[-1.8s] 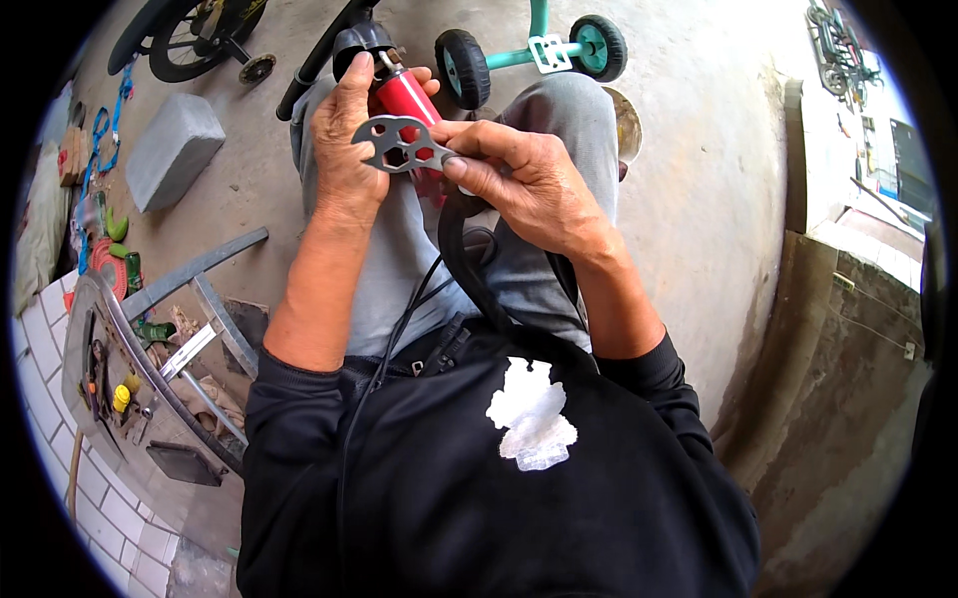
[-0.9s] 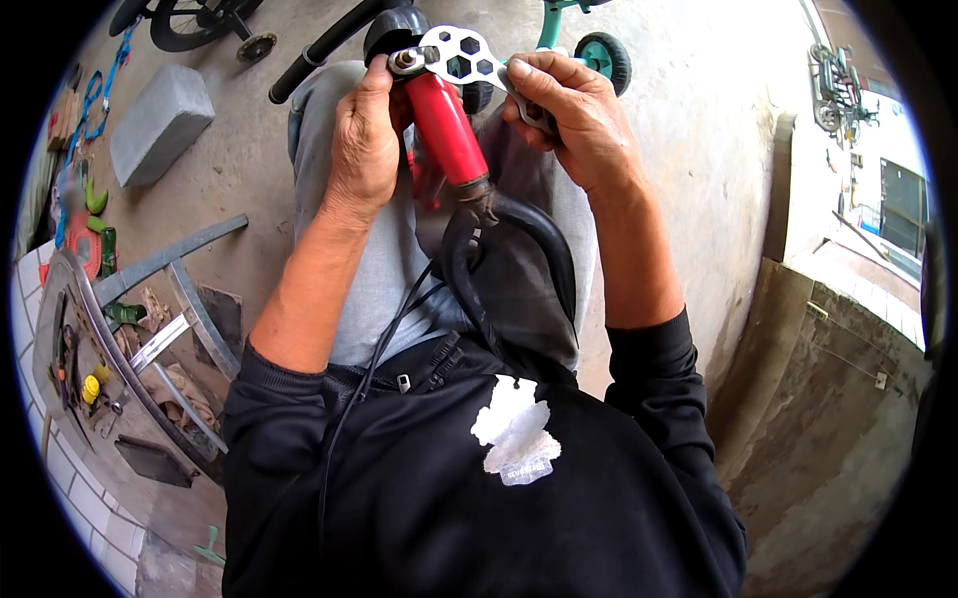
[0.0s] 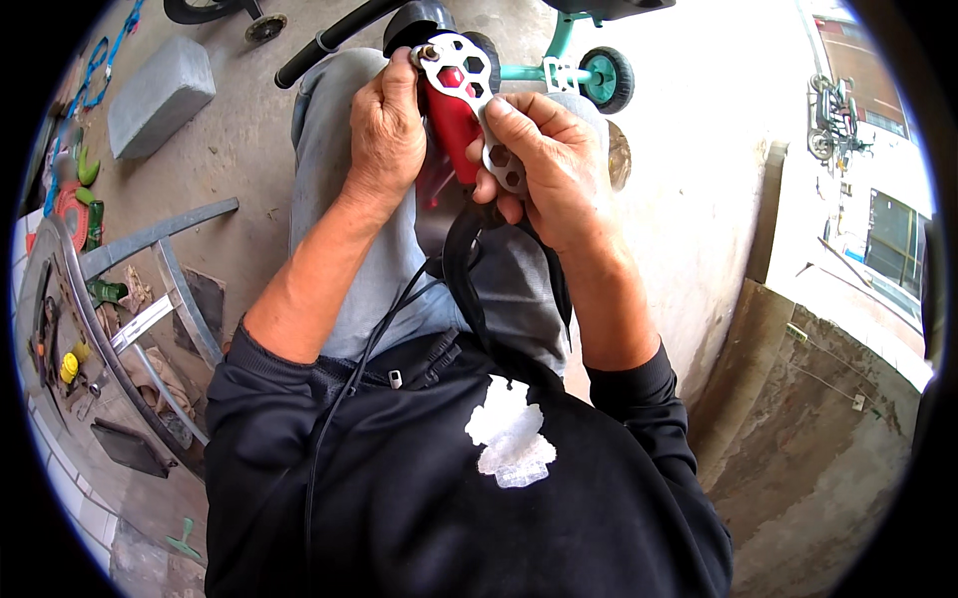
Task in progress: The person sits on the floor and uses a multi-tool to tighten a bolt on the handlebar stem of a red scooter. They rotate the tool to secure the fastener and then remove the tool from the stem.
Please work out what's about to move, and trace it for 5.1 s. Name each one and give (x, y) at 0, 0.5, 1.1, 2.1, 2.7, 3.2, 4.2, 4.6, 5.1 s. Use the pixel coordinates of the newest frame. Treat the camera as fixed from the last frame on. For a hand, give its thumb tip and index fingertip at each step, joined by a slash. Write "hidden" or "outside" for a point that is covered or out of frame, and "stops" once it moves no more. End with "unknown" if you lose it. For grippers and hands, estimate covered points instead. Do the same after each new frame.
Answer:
silver multi-hole wrench: (477, 105) (475, 99) (478, 94) (525, 96) (475, 96) (452, 97) (462, 98) (480, 86) (507, 93)
left hand: (403, 51)/(439, 76) (404, 52)/(439, 81) (404, 55)/(441, 79) (408, 58)/(449, 82) (411, 61)/(436, 79) (410, 64)/(427, 65) (420, 69)/(426, 59) (414, 64)/(428, 65) (410, 59)/(436, 74)
right hand: (496, 107)/(475, 121) (496, 105)/(485, 133) (504, 97)/(498, 120) (546, 114)/(534, 118) (503, 129)/(499, 96) (477, 145)/(477, 100) (471, 139)/(481, 102) (494, 114)/(499, 79) (520, 117)/(516, 83)

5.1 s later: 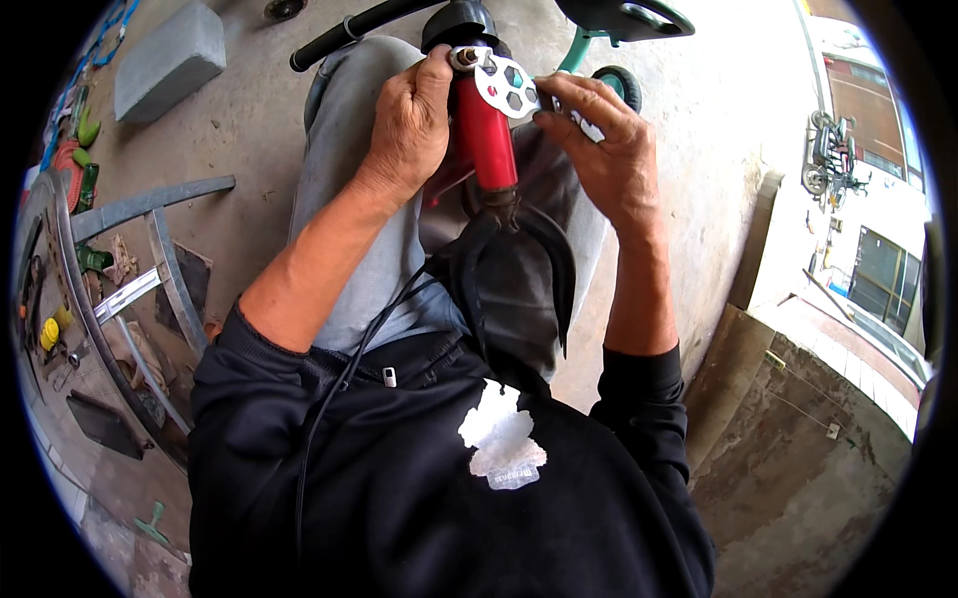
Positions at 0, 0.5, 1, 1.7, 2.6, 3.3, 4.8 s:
silver multi-hole wrench: (531, 99) (494, 108) (490, 100) (505, 86) (513, 109) (488, 97) (497, 105)
left hand: (443, 52)/(462, 71) (452, 69)/(457, 52) (446, 58)/(462, 69) stops
right hand: (541, 123)/(541, 90) (501, 145)/(519, 111) (493, 136)/(512, 106) (517, 117)/(526, 82) (513, 143)/(530, 113) (493, 135)/(515, 107) (498, 144)/(519, 117)

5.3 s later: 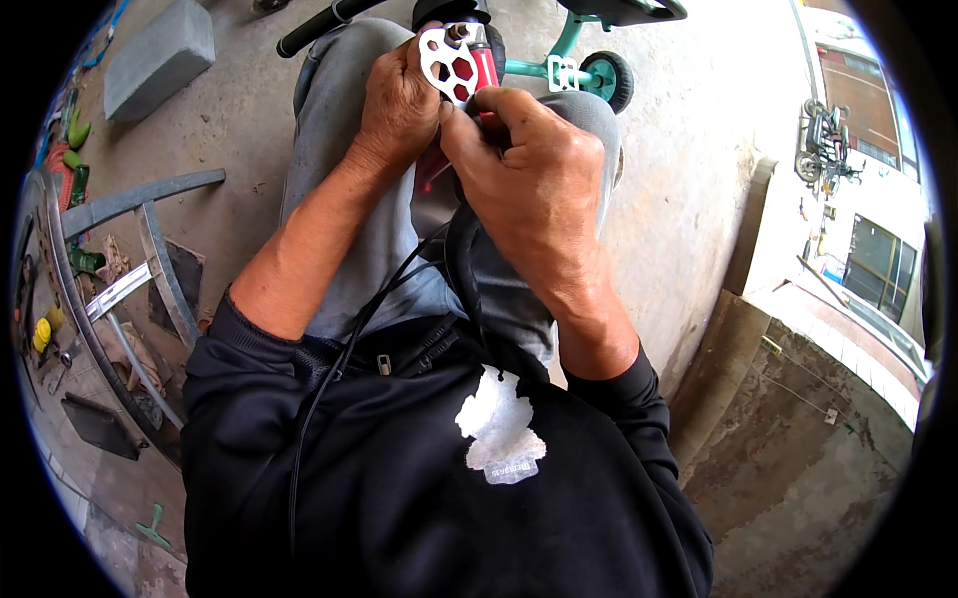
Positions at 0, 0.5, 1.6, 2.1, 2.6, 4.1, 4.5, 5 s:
silver multi-hole wrench: (457, 82) (453, 75) (449, 76) (459, 70) (472, 69) (458, 69) (456, 72) (470, 72)
left hand: (451, 71)/(449, 40) (462, 77)/(443, 45) (465, 81)/(443, 46) (455, 66)/(446, 46) (445, 42)/(454, 41) (455, 64)/(448, 44) (462, 79)/(446, 51) (436, 37)/(457, 48)
right hand: (456, 118)/(478, 100) (447, 111)/(479, 124) (444, 107)/(476, 117) (452, 100)/(482, 114) (473, 102)/(501, 99) (454, 101)/(484, 120) (450, 101)/(480, 121) (471, 103)/(504, 116)

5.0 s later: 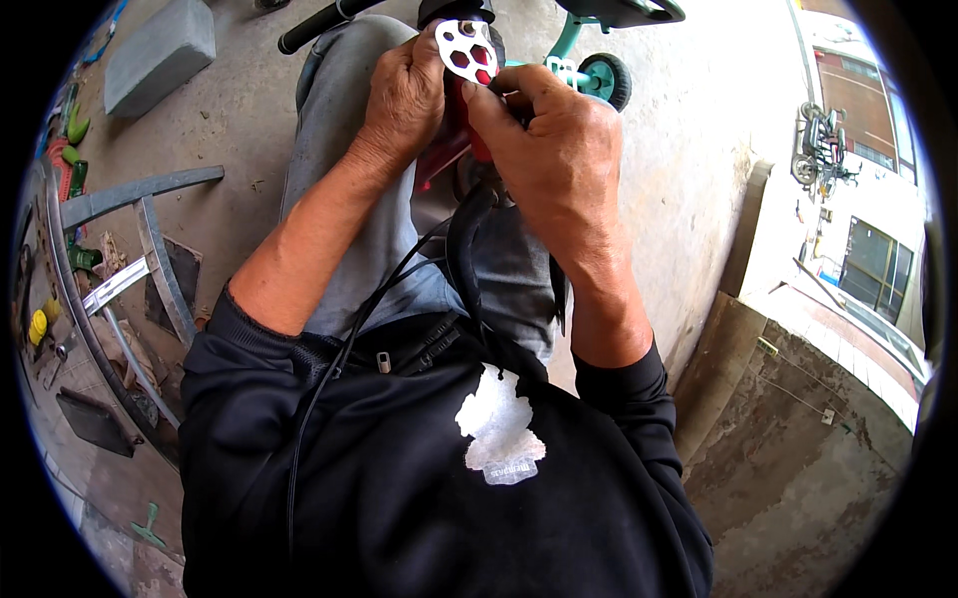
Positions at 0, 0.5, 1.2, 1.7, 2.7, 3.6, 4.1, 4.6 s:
silver multi-hole wrench: (474, 67) (490, 64) (544, 61) (482, 72) (472, 66) (501, 48) (483, 82) (470, 70)
left hand: (441, 34)/(461, 45) (446, 43)/(446, 22) (440, 37)/(454, 42) (432, 69)/(437, 24) (424, 52)/(432, 53) (440, 27)/(455, 34) (446, 48)/(450, 20) (444, 43)/(453, 51)
right hand: (476, 98)/(507, 112) (498, 96)/(519, 79) (539, 98)/(552, 74) (485, 111)/(505, 93) (469, 98)/(500, 117) (521, 67)/(525, 39) (490, 118)/(506, 102) (473, 102)/(501, 124)

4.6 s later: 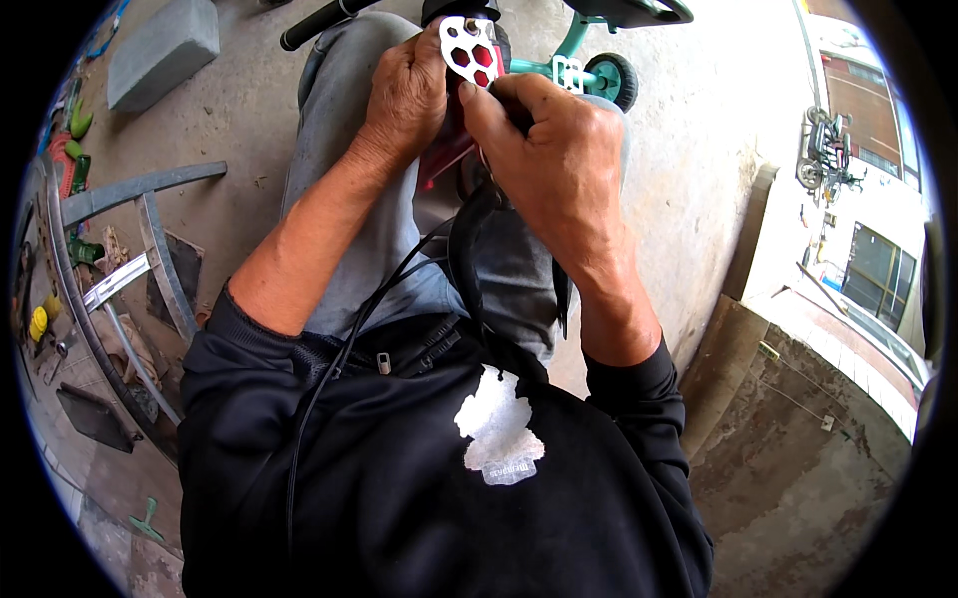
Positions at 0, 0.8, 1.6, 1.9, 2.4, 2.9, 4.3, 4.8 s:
silver multi-hole wrench: (474, 69) (488, 64) (508, 76) (474, 75) (458, 68) (458, 69) (485, 64) (501, 52)
left hand: (449, 41)/(458, 49) (447, 49)/(457, 28) (445, 30)/(460, 34) (451, 42)/(460, 45) (472, 69)/(455, 44) (471, 62)/(456, 38) (444, 26)/(463, 40) (441, 22)/(458, 43)
right hand: (477, 102)/(506, 125) (497, 102)/(516, 88) (507, 110)/(526, 105) (471, 106)/(492, 101) (452, 94)/(481, 119) (443, 94)/(472, 104) (491, 96)/(515, 96) (516, 77)/(526, 49)

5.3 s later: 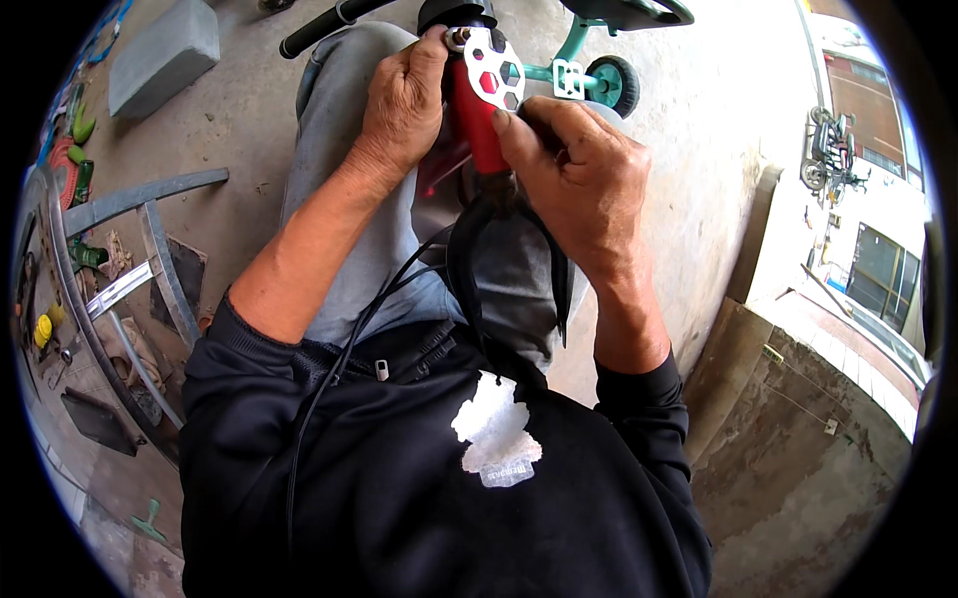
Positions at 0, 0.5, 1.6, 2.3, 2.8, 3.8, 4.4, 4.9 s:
silver multi-hole wrench: (501, 88) (464, 82) (444, 83) (443, 81) (464, 83) (481, 78) (446, 80) (458, 78)
red scooter frame with black handlebar and fork: (479, 123) (478, 116) (476, 117) (471, 112) (470, 107) (457, 107) (481, 82) (475, 87)
left hand: (441, 49)/(453, 39) (457, 68)/(458, 44) (449, 62)/(457, 65) (455, 67)/(461, 69) (444, 61)/(445, 45) (422, 31)/(460, 58) (451, 45)/(474, 52) (423, 42)/(461, 47)
right hand: (503, 125)/(524, 114) (461, 121)/(494, 140) (432, 113)/(465, 137) (435, 109)/(462, 128) (463, 117)/(491, 125) (483, 115)/(503, 112) (448, 118)/(479, 136) (453, 114)/(480, 135)

